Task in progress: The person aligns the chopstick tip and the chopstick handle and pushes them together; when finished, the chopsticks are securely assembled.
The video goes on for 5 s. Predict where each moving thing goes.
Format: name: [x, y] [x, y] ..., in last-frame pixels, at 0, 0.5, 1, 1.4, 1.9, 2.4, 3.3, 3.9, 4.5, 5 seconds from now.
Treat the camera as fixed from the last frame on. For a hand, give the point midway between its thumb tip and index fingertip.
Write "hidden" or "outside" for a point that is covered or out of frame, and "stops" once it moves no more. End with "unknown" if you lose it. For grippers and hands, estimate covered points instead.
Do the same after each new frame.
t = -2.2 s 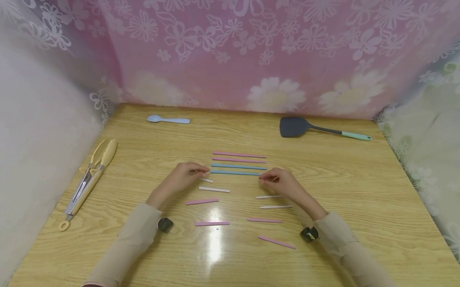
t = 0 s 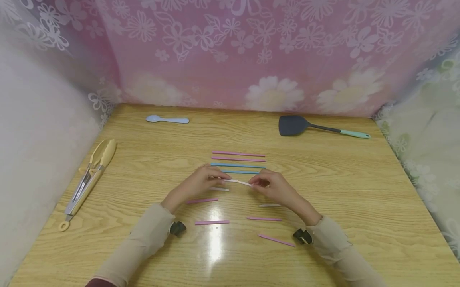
right hand: [255, 186] [254, 185] [252, 186] [251, 186] [251, 183] [252, 186] [259, 182] [258, 180] [258, 180] [262, 177]

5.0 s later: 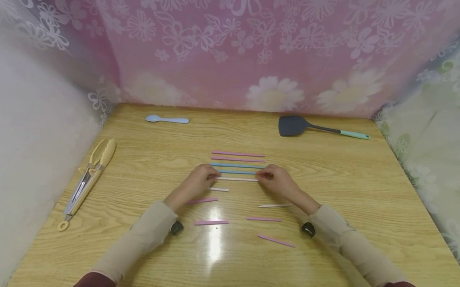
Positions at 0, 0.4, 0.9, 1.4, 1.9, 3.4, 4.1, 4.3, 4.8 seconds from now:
white chopstick handle: [216, 189] [216, 189] [216, 189] [214, 189] [221, 190] [230, 190] [227, 188] [226, 186] [224, 185]
white chopstick tip: [275, 206] [275, 206] [275, 206] [271, 207] [266, 199] [254, 193] [254, 190] [255, 189] [252, 187]
left hand: [224, 178] [218, 182] [218, 188] [218, 189] [224, 189] [234, 191] [232, 188] [231, 187] [228, 185]
right hand: [261, 177] [268, 187] [273, 205] [274, 206] [268, 200] [256, 195] [259, 192] [260, 191] [257, 188]

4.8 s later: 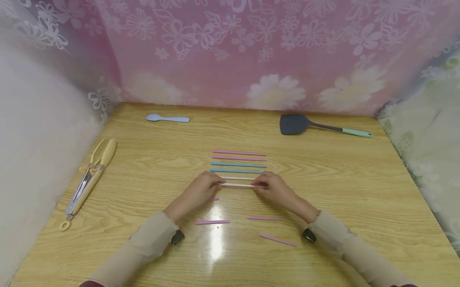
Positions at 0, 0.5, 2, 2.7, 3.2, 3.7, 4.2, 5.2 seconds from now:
pink chopstick handle: [215, 199] [215, 199] [215, 199] [205, 200] [215, 200] [226, 202] [227, 205] [229, 205]
pink chopstick tip: [265, 218] [265, 218] [265, 218] [264, 218] [261, 211] [253, 206] stops
left hand: [229, 184] [228, 185] [215, 197] [216, 200] [222, 200] [232, 203] [234, 206] [234, 207]
right hand: [258, 187] [258, 187] [269, 215] [270, 219] [266, 213] [260, 209] stops

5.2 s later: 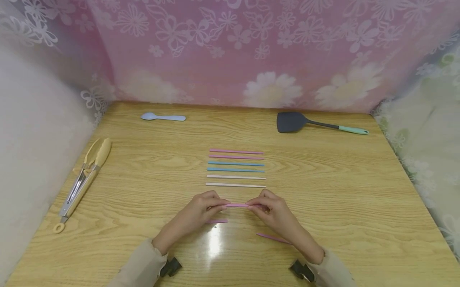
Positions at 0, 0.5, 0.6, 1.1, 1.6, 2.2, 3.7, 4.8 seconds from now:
pink chopstick handle: [226, 206] [223, 202] [222, 198] [220, 196] stops
pink chopstick tip: [249, 206] [251, 203] [251, 201] [251, 197] stops
pink chopstick handle: [215, 222] [215, 222] [215, 222] [215, 222] [215, 222] [215, 222] [211, 222] [226, 220]
pink chopstick tip: [275, 238] [275, 238] [275, 238] [275, 238] [275, 238] [275, 238] [272, 239] [256, 226]
left hand: [231, 207] [230, 201] [228, 198] [223, 196] [223, 193] [223, 193] [221, 221] [232, 220]
right hand: [253, 208] [258, 203] [259, 202] [258, 198] [258, 195] [258, 195] [269, 239] [254, 224]

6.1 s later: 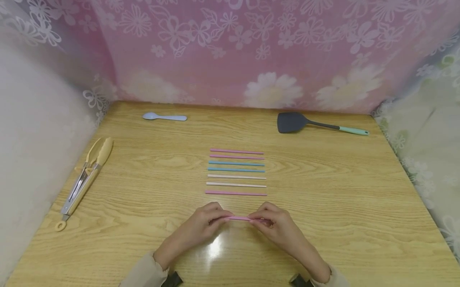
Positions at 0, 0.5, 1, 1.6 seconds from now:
pink chopstick handle: [229, 218] [227, 210] [223, 203] [222, 203]
pink chopstick tip: [254, 220] [254, 213] [251, 205] [249, 204]
left hand: [235, 218] [233, 212] [227, 202] [226, 203]
right hand: [254, 222] [256, 214] [255, 206] [255, 204]

